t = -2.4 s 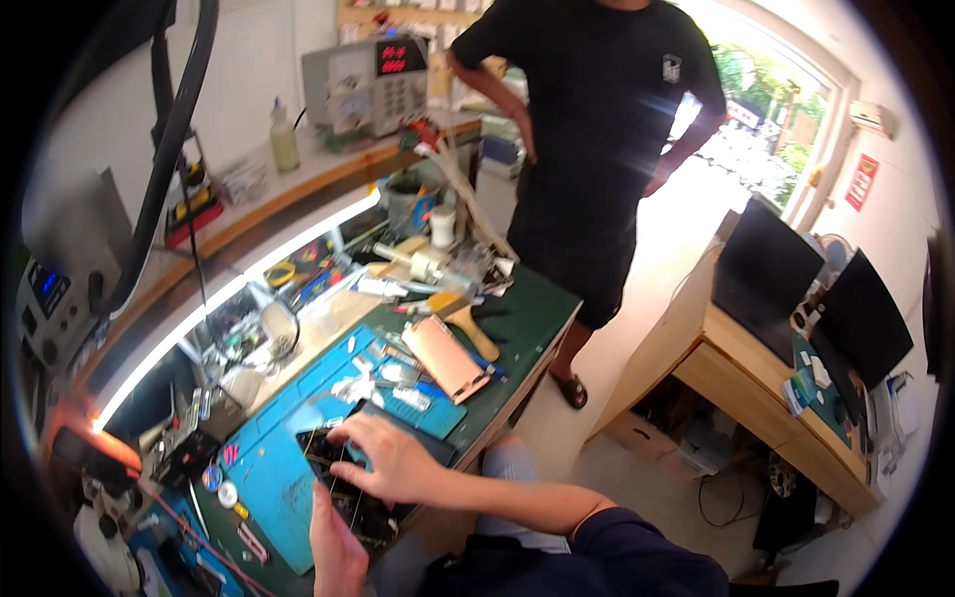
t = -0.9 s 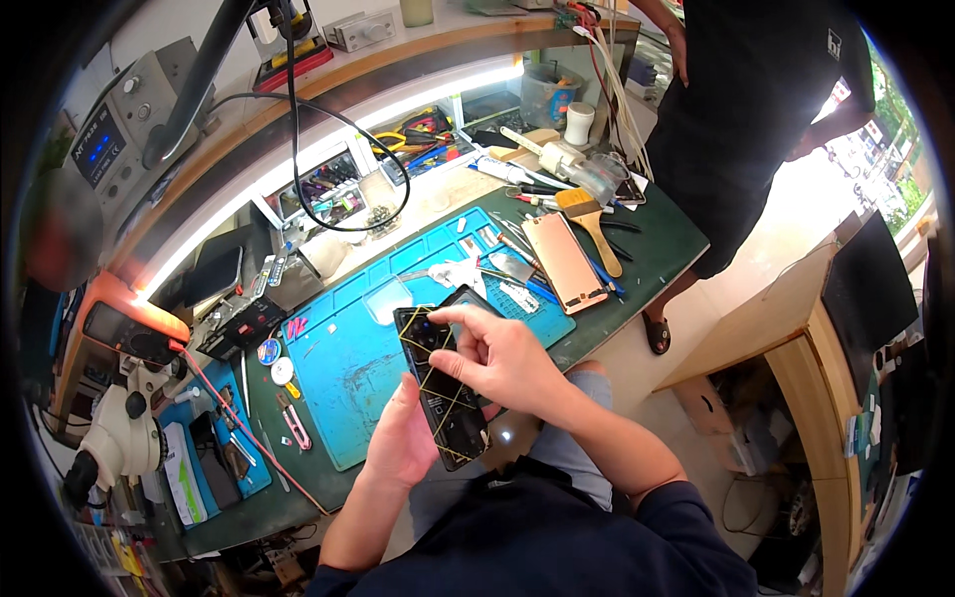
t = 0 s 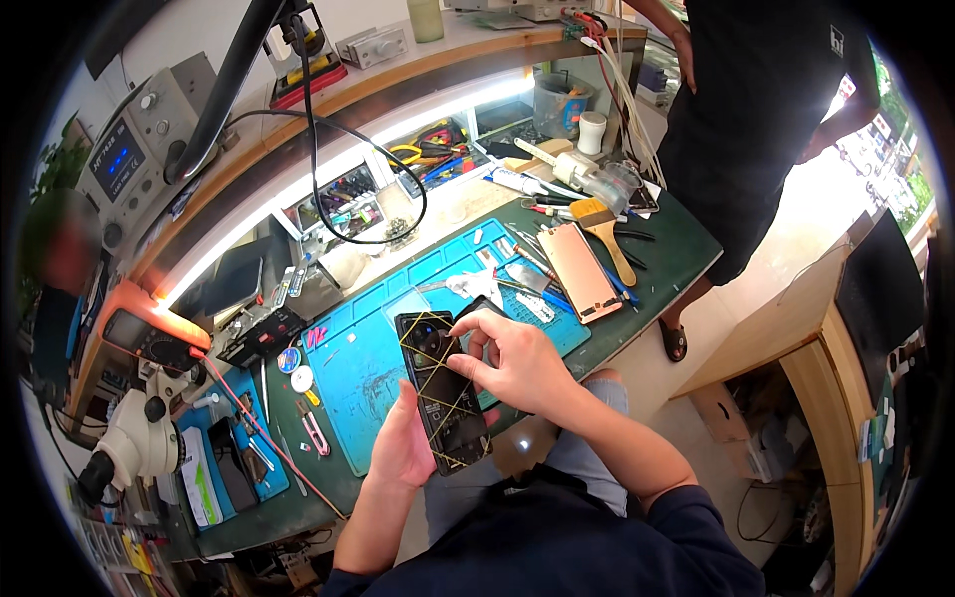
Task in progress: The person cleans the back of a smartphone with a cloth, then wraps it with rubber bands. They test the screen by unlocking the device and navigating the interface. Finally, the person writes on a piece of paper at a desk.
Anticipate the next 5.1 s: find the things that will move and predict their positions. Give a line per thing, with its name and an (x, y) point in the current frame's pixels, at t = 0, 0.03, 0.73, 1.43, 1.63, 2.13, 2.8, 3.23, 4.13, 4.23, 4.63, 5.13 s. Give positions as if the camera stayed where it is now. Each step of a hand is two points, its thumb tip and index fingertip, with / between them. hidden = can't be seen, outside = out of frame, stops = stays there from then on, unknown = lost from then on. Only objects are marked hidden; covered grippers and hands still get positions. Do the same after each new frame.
smartphone wrapped in rubber bands: (443, 391) (443, 391) (449, 399) (439, 397) (453, 394) (461, 393) (462, 384) (459, 383) (460, 381) (448, 381) (413, 417) (440, 400)
black phone case: (480, 306) (480, 306) (480, 306) (480, 306) (480, 306) (480, 306) (480, 306) (480, 306) (480, 306) (480, 306) (495, 348) (475, 368)
left hand: (399, 376)/(454, 356) (399, 376)/(454, 356) (408, 380)/(456, 358) (399, 376)/(442, 367) (415, 369)/(463, 365) (423, 362)/(473, 355) (422, 358)/(476, 350) (419, 360)/(472, 344) (417, 367)/(466, 345) (403, 372)/(450, 347) (343, 409)/(440, 365) (440, 404)/(435, 363)
right hand: (456, 362)/(460, 337) (456, 362)/(459, 337) (440, 373)/(445, 325) (530, 320)/(528, 304) (477, 372)/(466, 357) (465, 366)/(451, 345) (457, 366)/(446, 339) (462, 361)/(451, 336) (479, 339)/(470, 324) (491, 353)/(501, 314) (506, 391)/(526, 311) (480, 442)/(477, 380)

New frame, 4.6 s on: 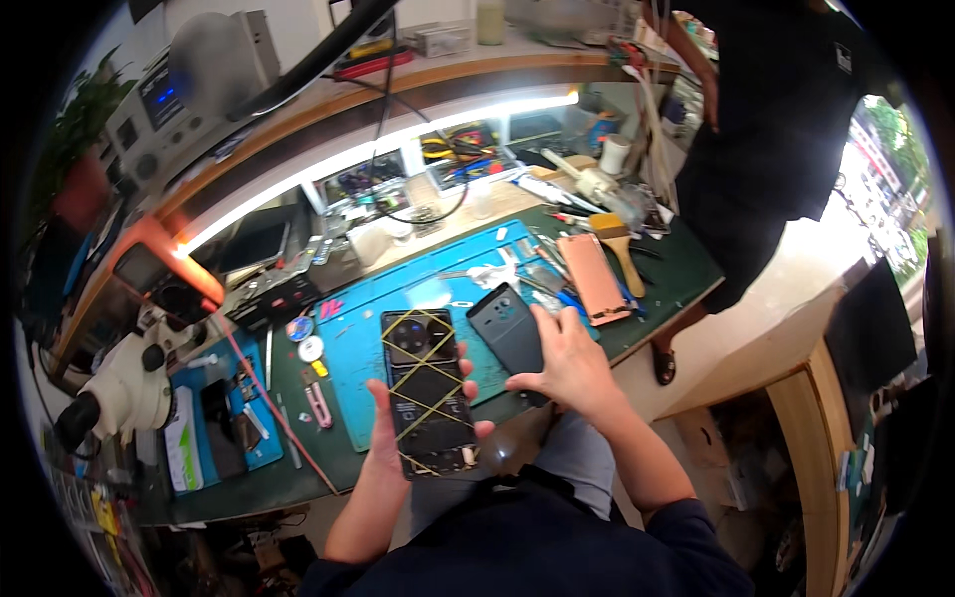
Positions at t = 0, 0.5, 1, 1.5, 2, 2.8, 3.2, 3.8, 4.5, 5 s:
smartphone wrapped in rubber bands: (428, 393) (454, 381) (583, 339) (518, 363) (515, 362) (476, 342) (473, 339) (521, 350) (465, 338) (468, 348)
black phone case: (510, 337) (494, 351) (507, 370) (487, 299) (463, 328) (493, 314) (488, 311) (529, 336) (452, 320) (459, 327)
left hand: (360, 378)/(459, 346) (457, 382)/(450, 346) (463, 333)/(455, 316) (465, 312)/(472, 301) (480, 350)/(474, 313) (439, 324)/(417, 287) (425, 323)/(411, 293) (497, 379)/(503, 315) (457, 356)/(442, 316) (240, 420)/(195, 411)
right hand: (514, 381)/(540, 307) (493, 422)/(494, 362) (614, 346)/(604, 324) (553, 361)/(539, 341) (547, 359)/(537, 339) (567, 336)/(568, 299) (545, 356)/(520, 332) (552, 363)/(537, 333) (501, 314)/(495, 296) (507, 314)/(504, 298)

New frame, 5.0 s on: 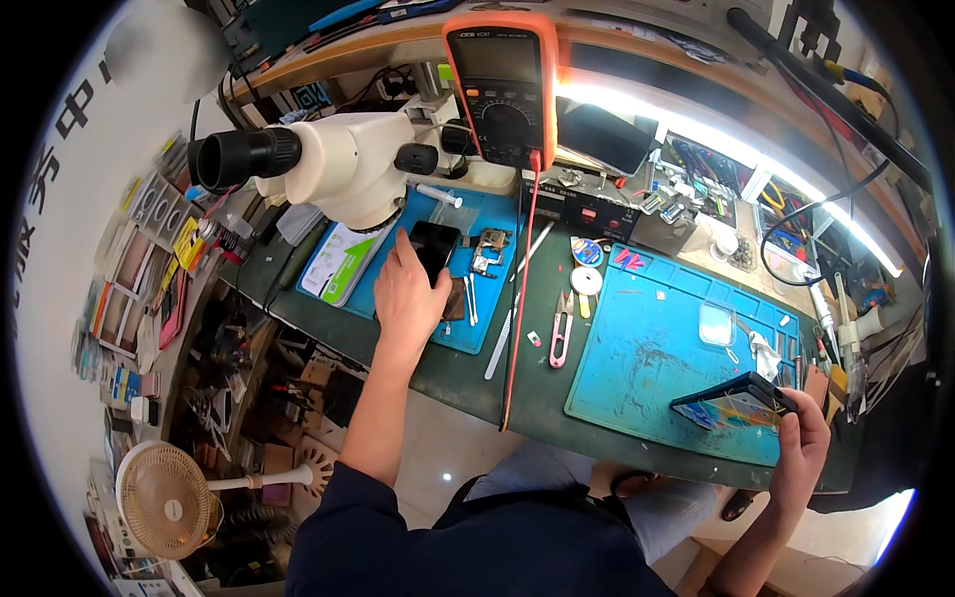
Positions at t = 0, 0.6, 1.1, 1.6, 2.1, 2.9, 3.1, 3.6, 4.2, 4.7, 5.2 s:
smartphone wrapped in rubber bands: (731, 407) (740, 418) (754, 423) (753, 401) (709, 421) (690, 423) (689, 423) (732, 401) (733, 410) (739, 411) (716, 373)
black phone case: (739, 385) (744, 401) (757, 407) (760, 379) (676, 403) (695, 392) (698, 393) (729, 379) (740, 384) hidden hidden
left hand: (441, 274)/(398, 231) (622, 423)/(635, 374) (706, 446)/(728, 377) (760, 403)/(762, 369) (681, 389)/(694, 374) (670, 400)/(671, 384) (669, 400)/(676, 385) (699, 406)/(718, 376) (708, 400)/(728, 376) (704, 407)/(709, 387) (641, 295)/(694, 326)
right hand: (788, 416)/(781, 394) (803, 427)/(795, 404) (794, 442)/(786, 416) (777, 392)/(777, 373) (696, 391)/(706, 375) (684, 403)/(695, 393) (682, 404)/(692, 391) (758, 381)/(750, 361) (751, 385)/(750, 370) (801, 390)/(791, 376) (756, 422)/(746, 395)

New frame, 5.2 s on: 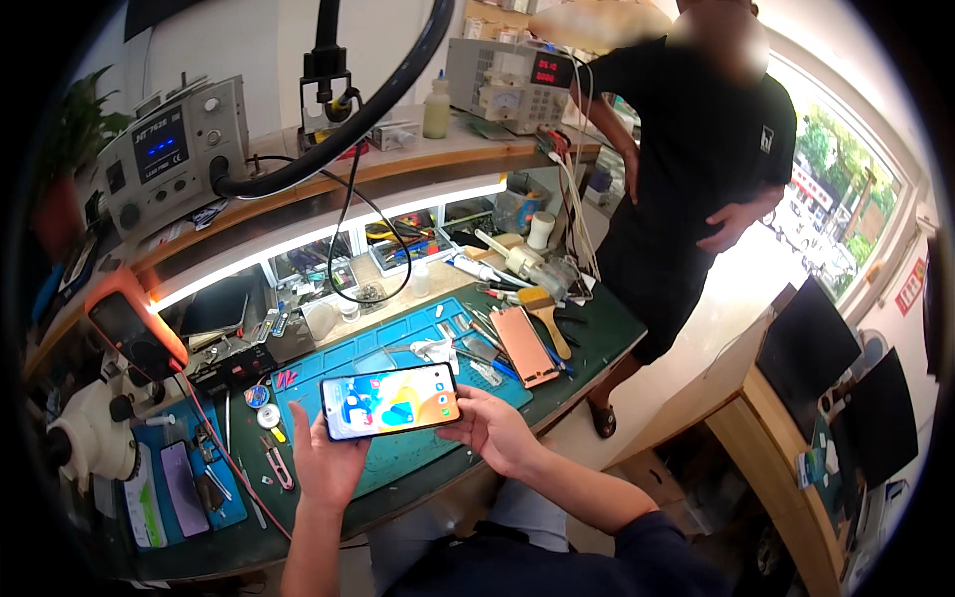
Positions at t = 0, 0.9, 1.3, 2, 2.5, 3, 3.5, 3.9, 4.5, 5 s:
smartphone wrapped in rubber bands: (389, 401) (387, 436) (384, 441) (390, 444) (392, 444) (403, 446) (415, 427) (423, 414) (423, 432) (472, 443)
left hand: (286, 402)/(345, 388) (313, 415)/(360, 387) (308, 414)/(353, 386) (331, 423)/(369, 395) (335, 419)/(374, 394) (351, 429)/(388, 401) (220, 479)/(217, 440) (338, 442)/(373, 423) (364, 418)/(439, 402) (414, 426)/(493, 411)
right hand: (461, 398)/(440, 389) (423, 471)/(404, 478) (422, 479)/(420, 496) (430, 468)/(408, 472) (427, 467)/(406, 467) (431, 464)/(408, 451) (453, 452)/(429, 439) (470, 443)/(444, 429) (472, 471)/(448, 453) (524, 483)/(495, 468)

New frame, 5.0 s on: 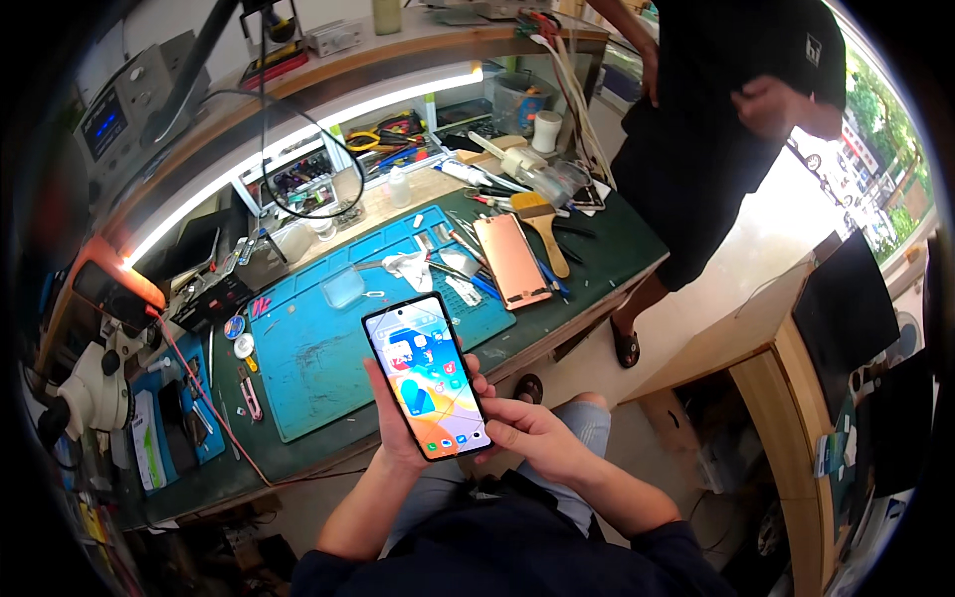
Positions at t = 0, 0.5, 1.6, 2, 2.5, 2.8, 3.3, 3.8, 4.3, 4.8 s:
smartphone wrapped in rubber bands: (427, 376) (530, 406) (624, 310) (853, 269) (870, 224) (854, 203) (880, 209) (896, 214) stops
left hand: (364, 354)/(454, 339) (454, 367)/(549, 363) (577, 285)/(625, 296) (731, 275)/(756, 298) (800, 198)/(810, 208) (786, 181)/(792, 192) (807, 257)/(795, 260) (794, 485)/(818, 443) (811, 479)/(828, 437) (838, 429)/(813, 431)
right hand: (487, 428)/(462, 405) (561, 447)/(531, 426) (641, 367)/(615, 351) (763, 403)/(737, 398) (777, 499)/(766, 493) (787, 466)/(777, 463) (828, 473)/(826, 481) (834, 460)/(833, 467) (835, 496)/(835, 488) (795, 425)/(788, 409)

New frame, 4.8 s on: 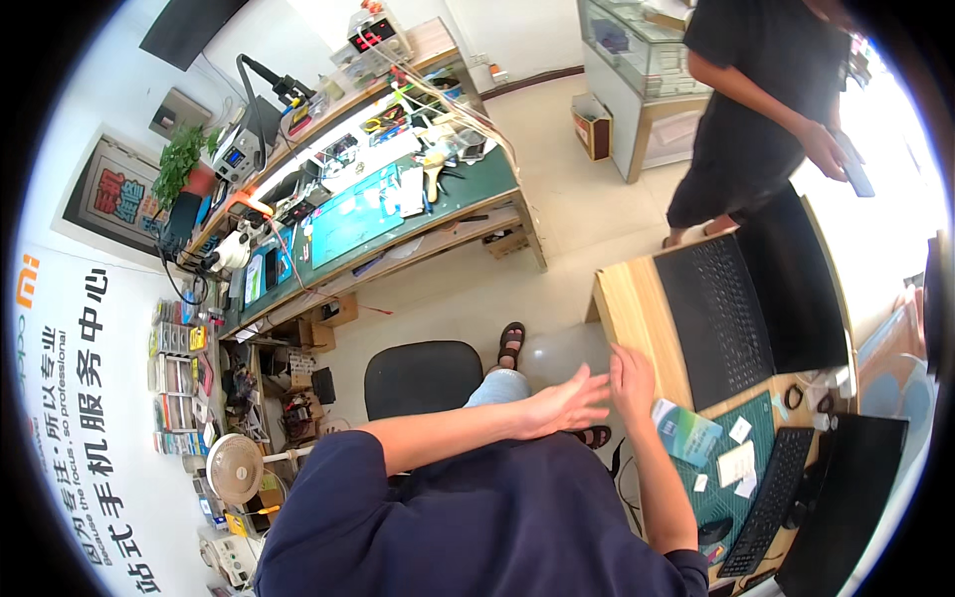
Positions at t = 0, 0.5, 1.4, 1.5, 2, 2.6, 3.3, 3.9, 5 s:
black and clear pen: hidden hidden hidden hidden (595, 513) (670, 519) (719, 495) (715, 491) (711, 492)
left hand: (589, 376)/(601, 375) (456, 336)/(462, 318) (538, 398)/(559, 379) (548, 403)/(570, 385) (585, 500)/(603, 499) (659, 512)/(668, 497) (728, 451)/(743, 452) (728, 451)/(743, 452) unknown
right hand: (610, 368)/(615, 350) (644, 507)/(648, 494) (605, 504)/(605, 504) (603, 503)/(602, 502) (593, 521)/(605, 517) (682, 517)/(673, 510) (727, 474)/(727, 479) (725, 463)/(719, 473) (721, 467)/(717, 472)

